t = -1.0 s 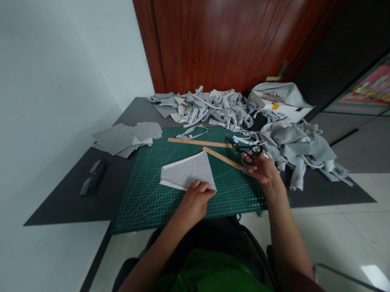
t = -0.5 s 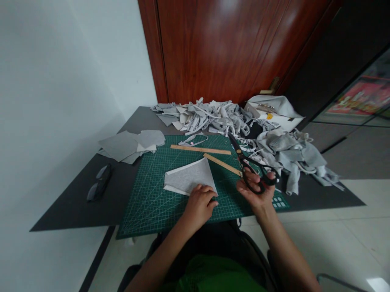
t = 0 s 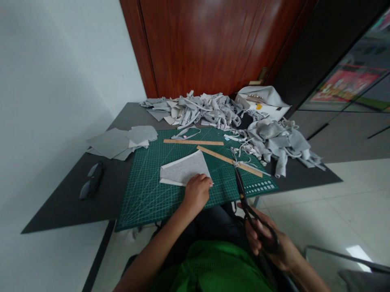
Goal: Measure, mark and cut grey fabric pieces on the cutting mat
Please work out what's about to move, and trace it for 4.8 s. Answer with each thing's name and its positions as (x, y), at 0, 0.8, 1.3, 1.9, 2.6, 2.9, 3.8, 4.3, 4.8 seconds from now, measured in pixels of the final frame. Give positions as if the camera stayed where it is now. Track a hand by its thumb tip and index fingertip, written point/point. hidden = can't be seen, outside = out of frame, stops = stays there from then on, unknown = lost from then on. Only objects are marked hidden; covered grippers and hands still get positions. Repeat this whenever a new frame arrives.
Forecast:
black tailor's scissors: (250, 213) (242, 241) (240, 246) (240, 246) (240, 244) (238, 240) (236, 236) stops
folded grey fabric piece: (187, 170) (195, 179) stops
left hand: (208, 184)/(211, 188) (212, 194)/(218, 198) stops
right hand: (255, 221)/(238, 207) (251, 253)/(236, 240) (242, 259)/(229, 242) (242, 259)/(232, 243) (242, 253)/(232, 240) (238, 247)/(232, 235) (235, 247)/(231, 232) stops

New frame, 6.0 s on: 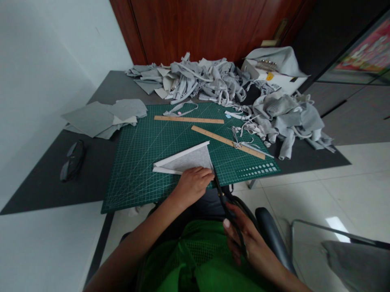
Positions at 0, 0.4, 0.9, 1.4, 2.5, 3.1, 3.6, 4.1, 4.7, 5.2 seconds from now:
black tailor's scissors: (229, 213) (228, 214) (227, 213) (265, 187) (217, 113) (217, 119) (215, 118) (201, 102) stops
folded grey fabric piece: (188, 161) (188, 160) (188, 161) (187, 160) (183, 155) (187, 147) (187, 138) (180, 131) (184, 131) (195, 124)
left hand: (206, 177)/(212, 181) (206, 177)/(212, 181) (207, 176)/(212, 180) (207, 173)/(211, 177) (195, 160)/(195, 163) (195, 138)/(192, 140) (183, 129)/(182, 132) (182, 112)/(184, 119) (171, 115)/(167, 107) (177, 126)/(180, 122)
right hand: (224, 219)/(221, 205) (224, 220)/(222, 204) (224, 221)/(222, 205) (260, 188)/(258, 183) (219, 123)/(217, 114) (223, 129)/(216, 125) (222, 129)/(215, 125) (196, 131)/(192, 124) (193, 118)/(192, 120) (202, 108)/(200, 111)

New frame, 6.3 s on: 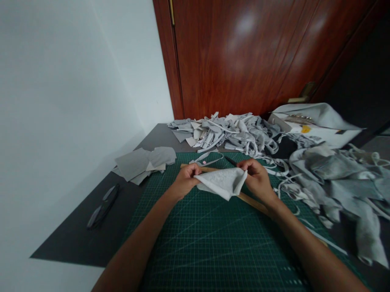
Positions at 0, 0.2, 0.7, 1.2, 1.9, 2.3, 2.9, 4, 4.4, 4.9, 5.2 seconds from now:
folded grey fabric piece: (222, 182) (223, 181) (225, 181) (219, 180) (219, 181) (218, 181) (217, 181) (214, 179) (216, 177) (220, 182) (213, 174)
left hand: (203, 178)/(195, 177) (208, 181)/(201, 179) (206, 180)/(203, 183) (202, 181)/(193, 178) (205, 178)/(196, 176) (203, 177)/(195, 173) (200, 178)/(193, 172) (200, 167)/(195, 172) (199, 174)/(193, 172) (205, 189)/(210, 186) (206, 173)/(201, 174)
right hand: (235, 171)/(242, 172) (237, 170)/(239, 168) (235, 171)/(243, 170) (243, 170)/(249, 173) (240, 169)/(242, 168) (239, 171)/(241, 170) (235, 171)/(238, 172) (227, 171)/(236, 175) (232, 171)/(233, 165) (233, 176)/(231, 175) (230, 189)/(226, 178)

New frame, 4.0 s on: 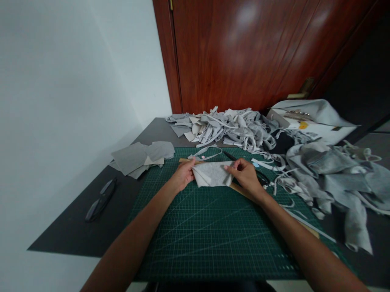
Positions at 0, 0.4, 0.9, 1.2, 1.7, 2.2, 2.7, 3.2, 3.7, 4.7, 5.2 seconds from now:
folded grey fabric piece: (213, 174) (214, 171) (218, 176) (211, 168) (217, 177) (216, 174) (216, 169) (218, 167) (217, 166) (217, 167) (221, 169)
left hand: (199, 162)/(193, 166) (197, 168)/(191, 167) (204, 183)/(209, 180) (204, 168)/(200, 169) (215, 176)/(212, 169) (209, 166)/(205, 166) (203, 161)/(200, 160) (199, 159)/(195, 159) (198, 159)/(191, 158) (198, 159)/(192, 159) (203, 163)/(196, 163)
right hand: (225, 166)/(234, 170) (230, 166)/(231, 160) (231, 171)/(229, 170) (228, 183)/(224, 172) (223, 169)/(226, 170) (225, 166)/(229, 165) (239, 157)/(238, 163) (244, 156)/(244, 159) (243, 156)/(244, 155) (245, 155)/(245, 158) (249, 154)/(248, 158)

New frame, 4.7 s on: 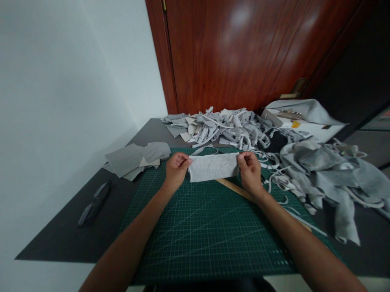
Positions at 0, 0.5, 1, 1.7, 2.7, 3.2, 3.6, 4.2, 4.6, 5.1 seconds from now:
folded grey fabric piece: (213, 167) (217, 169) (216, 169) (215, 172) (215, 192) (214, 193) (215, 192) (214, 192) (216, 190) (214, 194)
left hand: (194, 160)/(188, 160) (199, 163)/(192, 164) (198, 163)/(192, 164) (204, 167)/(197, 168) (213, 179)/(211, 181) (214, 179)/(211, 181) (213, 177)/(209, 180) (212, 177)/(208, 179) (214, 178)/(212, 177) (217, 180)/(207, 182)
right hand: (240, 155)/(240, 158) (244, 153)/(243, 157) (241, 155)/(239, 155) (234, 161)/(233, 164) (212, 177)/(212, 179) (211, 178)/(210, 181) (211, 177)/(210, 181) (210, 181)/(208, 180) (212, 175)/(211, 178) (211, 180)/(212, 181)

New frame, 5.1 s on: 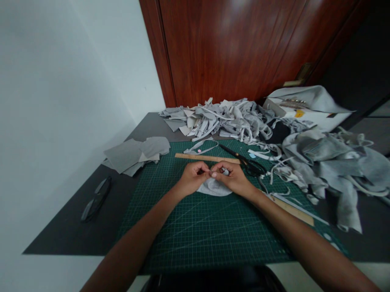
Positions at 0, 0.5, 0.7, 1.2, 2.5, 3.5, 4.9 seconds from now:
folded grey fabric piece: (214, 187) (210, 168) (207, 165) (205, 159) stops
left hand: (217, 173)/(207, 176) (198, 155)/(195, 159) (190, 150)/(186, 154) (184, 147)/(180, 150) stops
right hand: (211, 173)/(212, 174) (228, 153)/(223, 158) (232, 154)/(231, 152) (231, 152)/(232, 153) (232, 150)/(238, 150) (232, 151)/(238, 152) (233, 149)/(238, 144)

